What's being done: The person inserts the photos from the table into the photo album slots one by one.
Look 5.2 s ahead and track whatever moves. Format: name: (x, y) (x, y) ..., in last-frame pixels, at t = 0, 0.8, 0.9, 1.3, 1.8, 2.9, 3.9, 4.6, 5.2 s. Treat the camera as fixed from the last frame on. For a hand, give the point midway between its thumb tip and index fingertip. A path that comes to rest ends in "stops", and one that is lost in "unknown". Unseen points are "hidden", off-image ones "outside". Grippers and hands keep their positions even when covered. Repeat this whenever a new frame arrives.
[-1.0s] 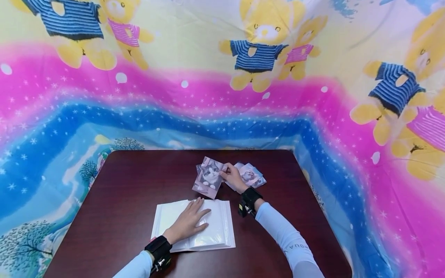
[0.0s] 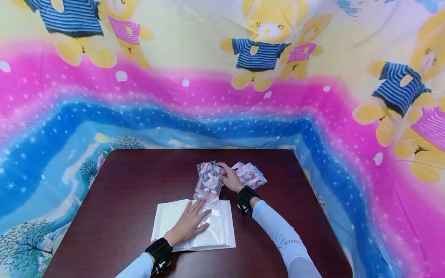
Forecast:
gray and white cat photo: (209, 184) (206, 192) (206, 194) (206, 203) (206, 214) (205, 220) hidden hidden hidden
left hand: (209, 218) (209, 217) (210, 217) (209, 217) (208, 216) (193, 203) (183, 196) (164, 203) (175, 203)
right hand: (218, 171) (210, 176) (210, 177) (209, 185) (206, 198) (208, 202) (199, 199) (207, 212) (213, 200)

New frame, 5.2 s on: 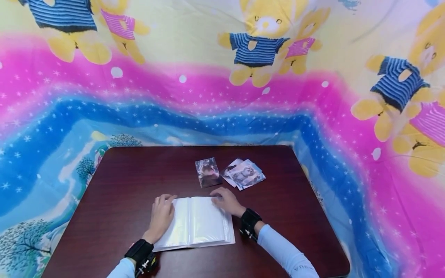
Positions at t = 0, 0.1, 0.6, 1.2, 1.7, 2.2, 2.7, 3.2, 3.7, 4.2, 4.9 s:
dark brown animal photo: (208, 172) (208, 172) (208, 172) (205, 173) (206, 172) (203, 193) (208, 201) (213, 180) (208, 175) (207, 180) (209, 182)
left hand: (174, 201) (182, 202) (203, 214) (205, 218) (202, 209) (191, 196) (196, 201) (199, 208) (206, 212) stops
right hand: (212, 197) (216, 191) (222, 180) (217, 180) (219, 182) (216, 206) (218, 192) (227, 174) (219, 170) (218, 175) (218, 171)

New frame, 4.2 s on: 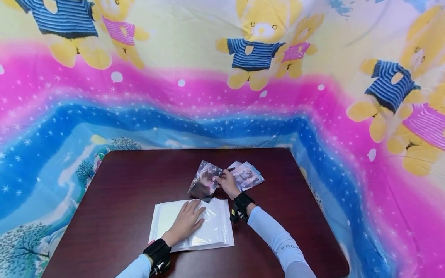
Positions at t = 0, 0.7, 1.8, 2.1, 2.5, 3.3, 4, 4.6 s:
dark brown animal photo: (206, 181) (208, 184) (204, 202) (205, 209) (205, 219) hidden hidden hidden
left hand: (204, 214) (205, 214) (204, 213) (204, 213) (204, 213) (182, 190) (170, 205) (205, 214)
right hand: (216, 177) (217, 173) (207, 184) (207, 190) (208, 197) (187, 208) (209, 214) (254, 174)

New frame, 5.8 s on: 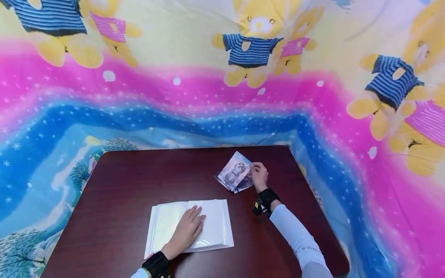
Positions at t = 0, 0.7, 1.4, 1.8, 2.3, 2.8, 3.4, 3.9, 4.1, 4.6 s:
pastel kitten photo: (234, 171) (210, 206) (207, 189) (205, 176) (199, 180) (205, 185) (202, 188) (201, 186) (201, 187) (201, 195)
left hand: (204, 220) (199, 210) (190, 204) (202, 215) (203, 217) (204, 217) (203, 216) (207, 227) (208, 233) (209, 236)
right hand: (252, 165) (222, 186) (216, 187) (216, 178) (209, 182) (215, 184) (210, 184) (207, 173) (207, 173) (207, 179)

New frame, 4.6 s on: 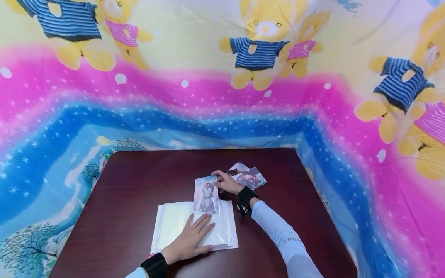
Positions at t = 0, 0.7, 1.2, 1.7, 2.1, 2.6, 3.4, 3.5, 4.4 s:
pastel kitten photo: (207, 195) (208, 214) (212, 219) hidden hidden hidden hidden hidden hidden
brown hamster photo: (249, 179) (249, 179) (249, 179) (249, 179) (249, 179) (249, 179) (249, 179) (249, 178) (233, 177)
left hand: (214, 236) (215, 236) (218, 234) (181, 194) (173, 206) (197, 213) (214, 224) (214, 224) (213, 219)
right hand: (213, 180) (214, 198) (217, 200) (192, 214) (214, 211) (234, 189) (261, 178) (261, 178) (246, 167)

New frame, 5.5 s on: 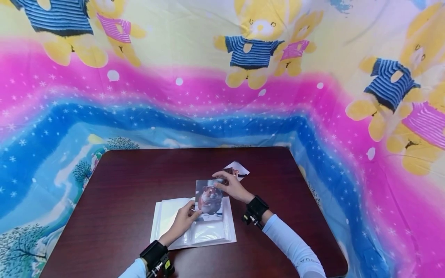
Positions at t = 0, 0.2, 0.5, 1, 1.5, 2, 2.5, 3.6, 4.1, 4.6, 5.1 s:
brown hamster photo: (209, 200) (207, 197) (205, 192) (210, 184) (209, 176) (207, 175) (207, 179) (205, 189) (205, 200) (204, 204) (206, 210)
left hand: (201, 209) (200, 207) (197, 203) (194, 203) (204, 212) stops
right hand: (214, 181) (213, 185) (211, 190) (216, 186) (215, 179) (213, 179) (214, 183) (211, 173) (211, 182) (211, 185) (211, 191)

